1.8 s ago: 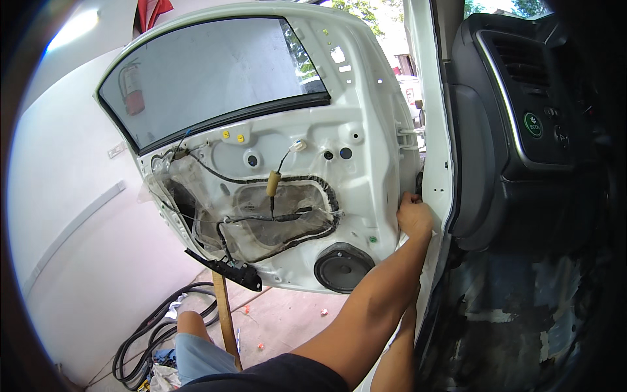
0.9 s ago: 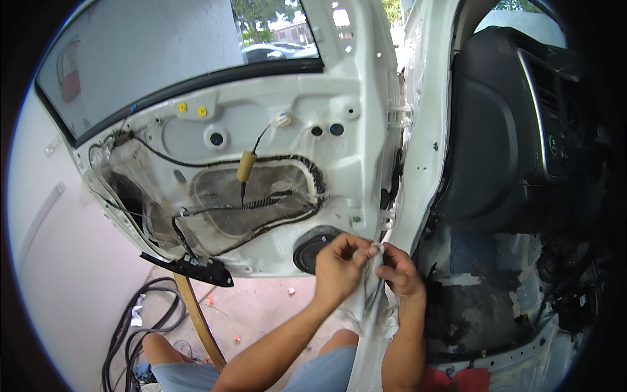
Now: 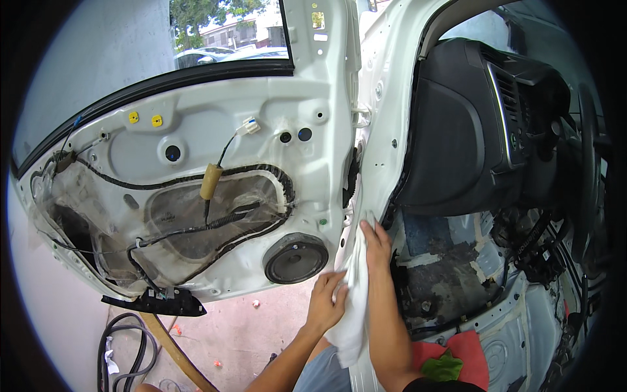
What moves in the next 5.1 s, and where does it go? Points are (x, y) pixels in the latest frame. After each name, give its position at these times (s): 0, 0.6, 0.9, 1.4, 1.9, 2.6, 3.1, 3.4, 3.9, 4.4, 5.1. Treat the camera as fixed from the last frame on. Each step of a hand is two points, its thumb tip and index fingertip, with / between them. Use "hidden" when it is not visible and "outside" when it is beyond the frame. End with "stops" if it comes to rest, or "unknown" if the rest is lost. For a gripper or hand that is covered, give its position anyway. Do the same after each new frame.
white cloth: (351, 299) (344, 250) (345, 250) (344, 247) (346, 245) (348, 245) (349, 244) stops
left hand: (344, 288)/(345, 277) (248, 361)/(252, 360) (250, 363)/(254, 362) (254, 365)/(258, 364) (257, 367)/(259, 366) (259, 366)/(261, 367) (262, 368)/(263, 369) (260, 368)/(262, 368) (263, 370)/(265, 371) stops
right hand: (364, 222)/(359, 219) (350, 187)/(355, 176) (352, 187)/(355, 176) (353, 190)/(358, 175) (353, 188)/(355, 174) (354, 190)/(358, 174) (352, 192)/(356, 177) (357, 190)/(360, 174) (352, 195)/(355, 181) (353, 191)/(355, 176) (353, 191)/(358, 175)

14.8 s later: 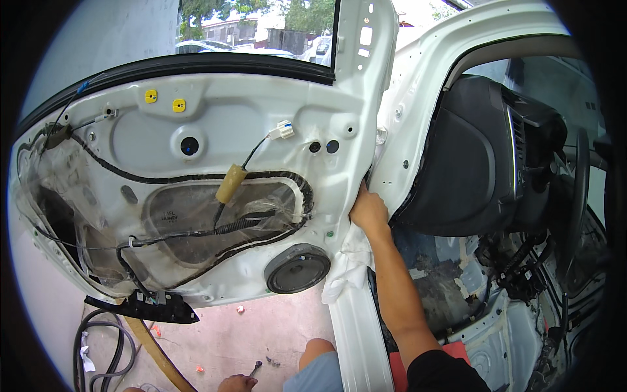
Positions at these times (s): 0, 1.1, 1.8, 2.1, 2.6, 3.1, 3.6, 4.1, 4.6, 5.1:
white cloth: (349, 259) (347, 259) (348, 261) (350, 261) (350, 264) (352, 265) (343, 261) (337, 265) (327, 259) (340, 268)
left hand: (256, 380)/(252, 384) (253, 381)/(250, 386) (253, 385)/(251, 386) (253, 384)/(250, 387) (251, 386)/(249, 388) (248, 391)/(244, 391) outside outside outside outside
right hand: (356, 203)/(365, 181) (360, 201)/(372, 175) (356, 207)/(362, 191) (357, 203)/(359, 190) (359, 212)/(356, 196) (358, 213)/(355, 198) (345, 219)/(343, 211) (341, 210)/(341, 205) (337, 212)/(327, 214) (343, 214)/(336, 222)

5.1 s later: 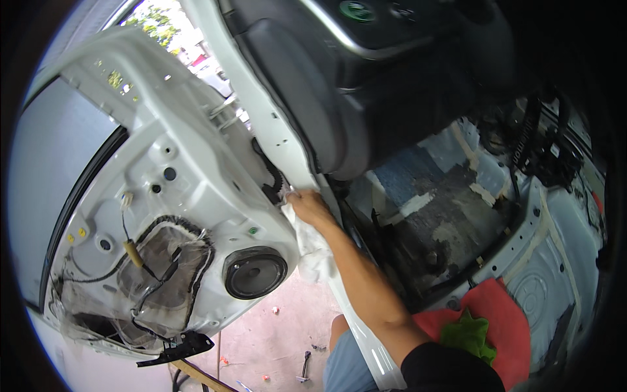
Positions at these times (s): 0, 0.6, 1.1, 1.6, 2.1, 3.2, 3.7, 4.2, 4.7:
white cloth: (312, 245) (285, 324) (288, 381) (299, 373) stops
black ribbed rubber wiring boot: (272, 174) (272, 174) (272, 174) (272, 174) (272, 174) (268, 198) (273, 200) (269, 201) (270, 193)
left hand: outside (286, 366)/(263, 344) (266, 366)/(275, 370) (237, 363)/(222, 351) (96, 198)/(97, 173) (255, 181)/(260, 170) (259, 178)/(263, 169) (255, 179)/(257, 171) (263, 182)/(263, 178)
right hand: (284, 191)/(289, 199) (280, 305)/(277, 304) (309, 312)/(319, 320) (282, 196)/(277, 186) (279, 201)/(267, 187) (272, 203)/(265, 192) (280, 203)/(272, 190) (274, 205)/(269, 199) (274, 201)/(271, 198)

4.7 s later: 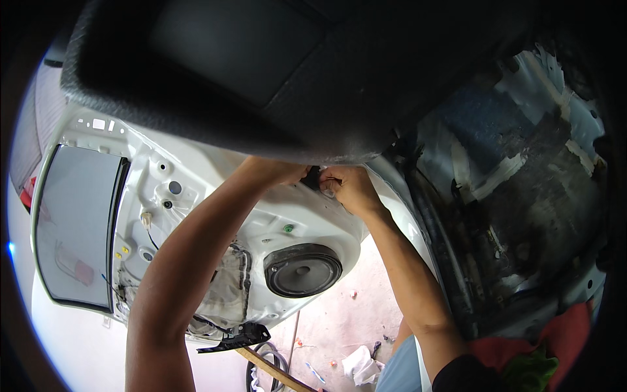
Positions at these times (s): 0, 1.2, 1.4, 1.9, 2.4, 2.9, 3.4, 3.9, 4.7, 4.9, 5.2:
black ribbed rubber wiring boot: (312, 176) (310, 183) (313, 174) (308, 177) (310, 183) (317, 188) (310, 177) (312, 163) (316, 182) (321, 183) (310, 158)
left hand: (302, 165)/(302, 160) (294, 166)/(297, 162) (306, 163)/(307, 158) (296, 162)/(294, 158) (283, 167)/(288, 163) (280, 173)/(288, 169) (284, 179)/(299, 173) (286, 169)/(291, 174) (304, 173)/(309, 168) (310, 181)/(318, 181) (308, 182)/(309, 182)
right hand: (325, 184)/(321, 181) (315, 177)/(319, 177) (315, 177)/(319, 176) (313, 177)/(319, 179) (312, 178)/(320, 177) (322, 180)/(322, 176) (331, 189)/(320, 184) (332, 184)/(321, 182) (322, 187)/(314, 185) (328, 197)/(318, 190) (338, 205)/(322, 187)

